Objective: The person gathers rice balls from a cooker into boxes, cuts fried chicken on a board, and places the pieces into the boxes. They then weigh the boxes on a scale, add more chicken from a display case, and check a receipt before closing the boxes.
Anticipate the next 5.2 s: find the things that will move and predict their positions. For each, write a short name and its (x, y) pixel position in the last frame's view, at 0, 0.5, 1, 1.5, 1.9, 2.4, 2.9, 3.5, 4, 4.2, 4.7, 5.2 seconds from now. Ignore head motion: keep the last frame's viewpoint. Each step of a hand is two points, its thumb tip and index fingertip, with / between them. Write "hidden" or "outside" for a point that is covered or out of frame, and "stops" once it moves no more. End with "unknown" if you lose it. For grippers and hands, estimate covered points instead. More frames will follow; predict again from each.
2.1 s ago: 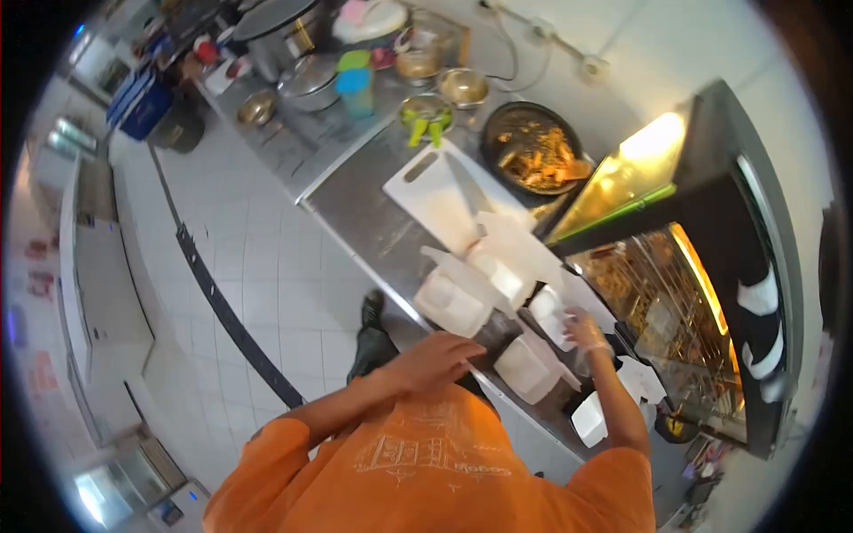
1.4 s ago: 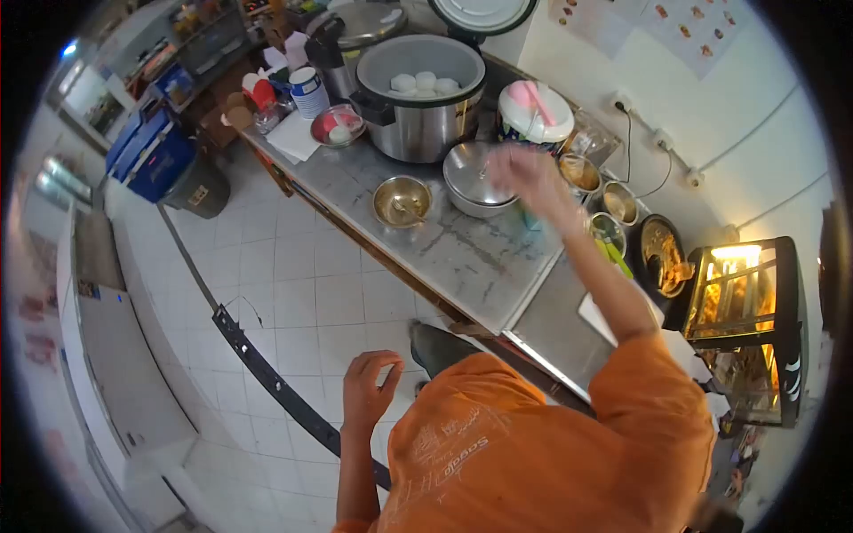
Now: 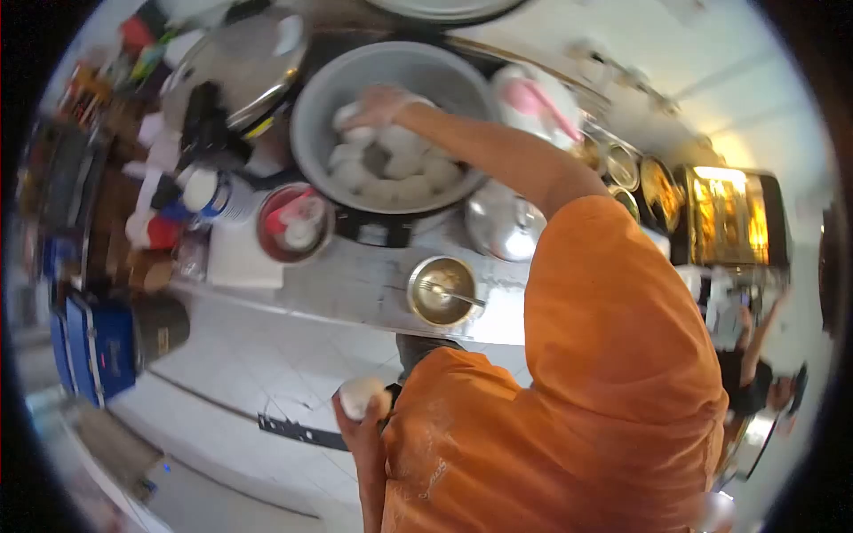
wrapped white rice ball: (361, 397) (469, 431) (647, 413) (692, 363) (705, 334) (710, 329) (742, 308) (705, 294) hidden hidden hidden hidden
wrapped white rice ball: (355, 123) (595, 418) (655, 431) (683, 378) (709, 345) (714, 314) (706, 313) (706, 313) (706, 313) (706, 313) (706, 313) hidden
sliding glass display door: hidden hidden hidden hidden (733, 261) (733, 261) (733, 261) (733, 261) (733, 261) (733, 261) (734, 274) (754, 289)
left hand: (376, 399)/(353, 386) (481, 427)/(464, 413) (654, 411)/(646, 403) (700, 360)/(693, 354) (710, 333)/(703, 324) (718, 313)/(710, 315) (742, 308)/(737, 303) (709, 326)/(696, 324) (721, 325)/(711, 320) (728, 321)/(718, 315) (717, 329)/(707, 321) (714, 330)/(702, 322)
right hand: (344, 135)/(367, 122) (610, 412)/(590, 413) (669, 425)/(657, 423) (694, 373)/(683, 372) (718, 345)/(710, 339) (715, 310)/(714, 313) (744, 311)/(743, 303) (708, 296)/(705, 290) (725, 285)/(723, 285) (732, 278)/(729, 279) (741, 274)/(742, 275) (749, 284)/(749, 281)

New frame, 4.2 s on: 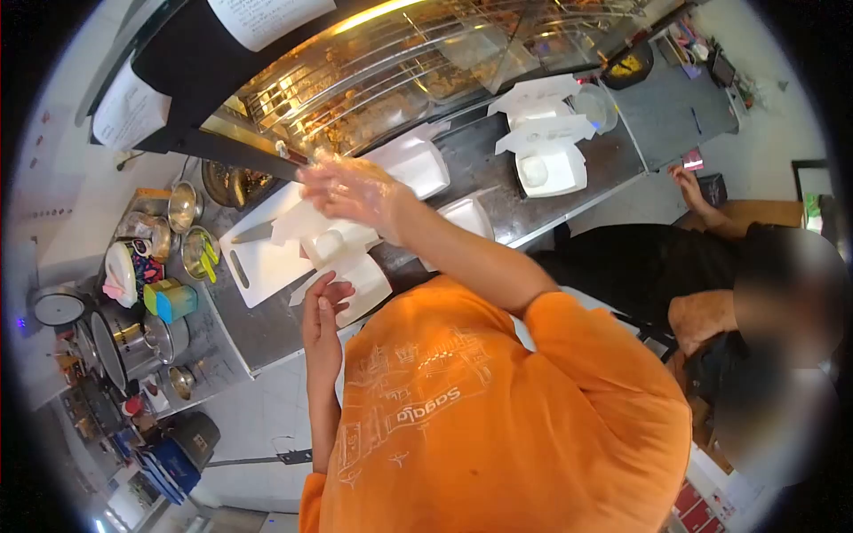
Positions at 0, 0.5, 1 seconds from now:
sliding glass display door: (353, 96) (410, 97) (568, 47)
left hand: (319, 295)/(333, 274) (278, 340)/(291, 316) (264, 349)/(279, 325)
right hand: (331, 152)/(315, 170) (385, 92)/(382, 96) (514, 54)/(508, 48)

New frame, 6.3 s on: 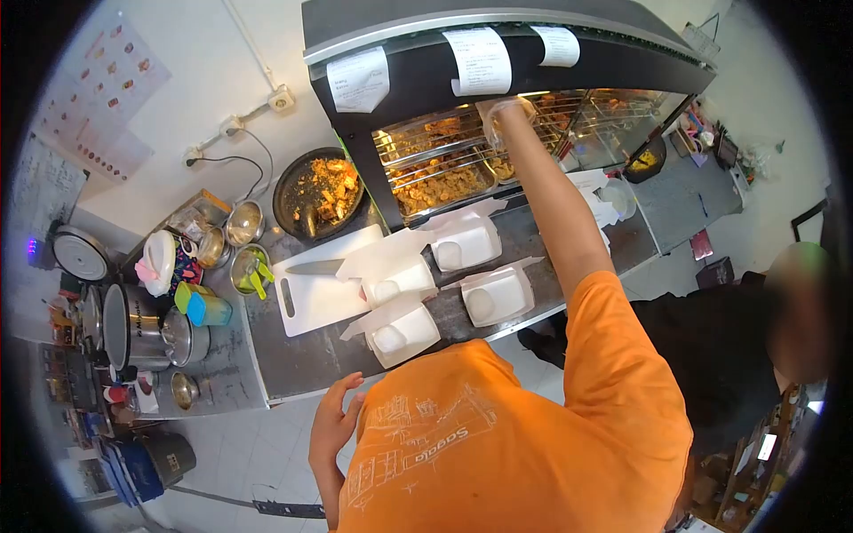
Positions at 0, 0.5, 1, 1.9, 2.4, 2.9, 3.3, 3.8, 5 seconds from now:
fried chicken piece: hidden hidden hidden (291, 267) (321, 291) stops
fried chicken piece: hidden hidden hidden (281, 286) (308, 310) (297, 325) stops
left hand: (363, 395)/(358, 376) (371, 390)/(367, 372) (385, 388)/(382, 368) (256, 368)/(259, 357) (251, 345)/(257, 338) (257, 333)/(266, 326) (260, 339)/(269, 330) (262, 321)/(271, 313) (340, 257)/(333, 257)

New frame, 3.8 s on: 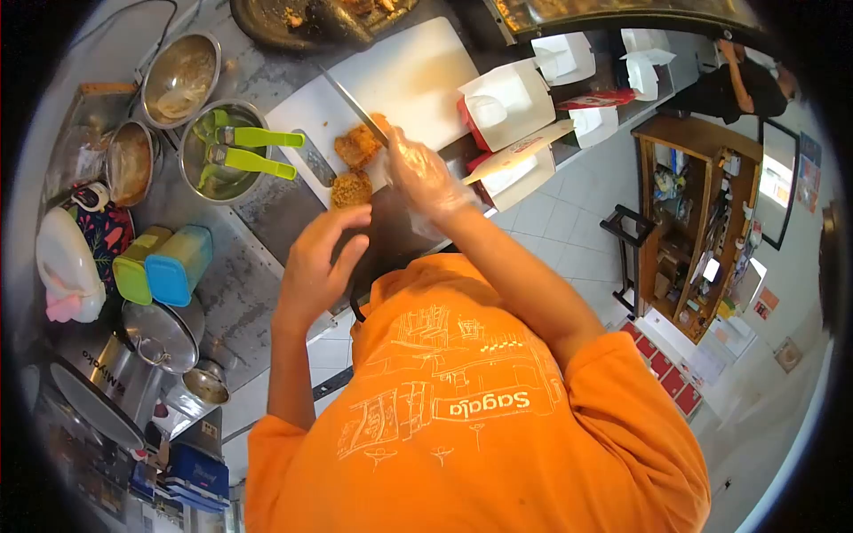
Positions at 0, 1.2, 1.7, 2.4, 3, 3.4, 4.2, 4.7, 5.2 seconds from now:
fried chicken piece: (360, 141) (360, 141) (360, 141) (360, 141) (360, 141) (360, 141) (324, 143) (530, 166) (605, 109)
white-handled kitchen knife: (367, 119) hidden (386, 175) (381, 181) (371, 172) (413, 165) (421, 119) stops
left hand: (362, 234)/(364, 208) (427, 70)/(409, 72) (402, 87)/(388, 96) (386, 94)/(371, 111) (370, 101)/(360, 115) (415, 173)/(392, 167) (328, 372)/(347, 346) (397, 324)/(404, 306) (502, 241)/(508, 237)
right hand: (389, 160)/(394, 158) (414, 194)/(416, 186) (410, 206)/(410, 199) (413, 207)/(409, 204) (408, 194)/(405, 196) (427, 199)/(427, 181) (320, 152)/(308, 134) (573, 172)/(546, 147) (630, 75)/(631, 69)

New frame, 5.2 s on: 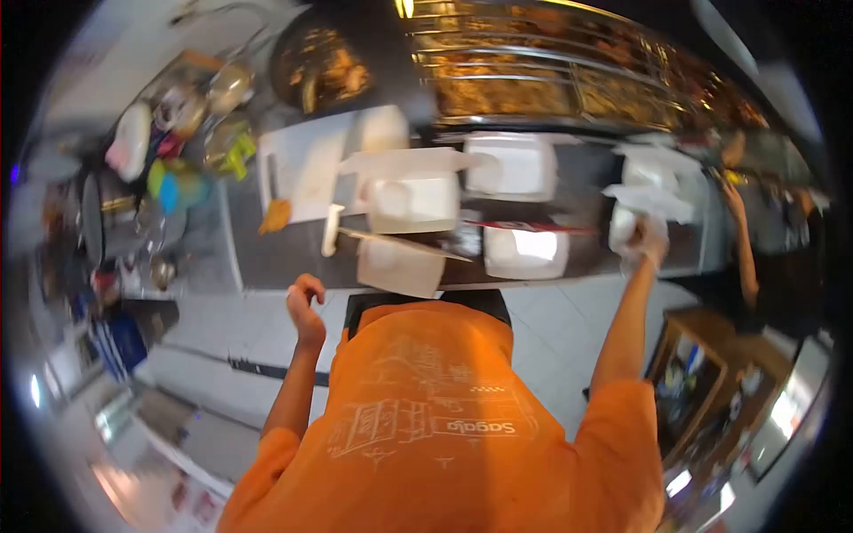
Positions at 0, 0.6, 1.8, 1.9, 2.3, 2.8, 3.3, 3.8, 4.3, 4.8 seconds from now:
fried chicken piece: (449, 217) (592, 215) (592, 215) (592, 215) (592, 215) (592, 215) hidden hidden hidden hidden
fried chicken piece: (276, 216) (265, 217) (306, 192) stops
white-handled kitchen knife: (340, 187) (340, 187) (327, 214) (315, 210) (317, 209) (305, 214) (304, 210) (299, 213) (294, 220) (356, 182)
left hand: (288, 284)/(316, 294) (221, 278)/(243, 285) (342, 145)/(344, 146) (342, 136)/(347, 136) (340, 146)/(347, 147) (325, 149)/(331, 150) (315, 150)/(321, 151) (306, 153)/(312, 154) (301, 157)/(307, 154) (229, 200)/(231, 193)
right hand: (635, 226)/(643, 219) (259, 223)/(252, 211) (317, 253)/(331, 251) (313, 253)/(326, 249) (321, 250)/(325, 253) (309, 250)/(314, 253) (311, 250)/(317, 250) (312, 257)/(316, 254) (309, 269)/(314, 256) (328, 235)/(345, 213)

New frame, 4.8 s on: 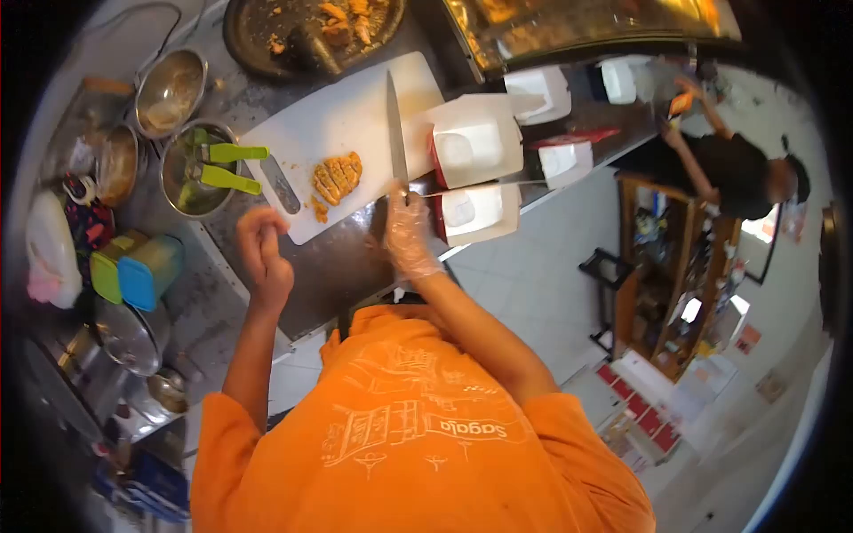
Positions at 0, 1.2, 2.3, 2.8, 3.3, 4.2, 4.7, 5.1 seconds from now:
fried chicken piece: (336, 179) (639, 143) (636, 85) (636, 85) hidden hidden hidden hidden
open paper takeout box: (476, 144) (476, 144) (476, 144) (476, 144) (525, 88) stops
open paper takeout box: (480, 213) (480, 213) (488, 205) (476, 192) (539, 141) stops
open paper takeout box: (538, 95) (538, 95) (538, 95) (538, 95) (582, 69) (605, 79) (620, 87) (620, 87)
open paper takeout box: (565, 163) (565, 163) (577, 149) (565, 145) (593, 115) (661, 142) stops
left hand: (268, 228)/(271, 215) (386, 264)/(375, 241) (440, 193)/(419, 177) (436, 195)/(417, 187) (501, 140)/(488, 134) (669, 209)/(664, 202) (596, 224)/(594, 218) (589, 227)/(582, 220)
right hand: (388, 218)/(400, 185) (641, 130)/(638, 121) (582, 127)/(574, 110) (573, 119)/(563, 111) (616, 109)/(616, 100) (701, 129)/(670, 101) outside outside

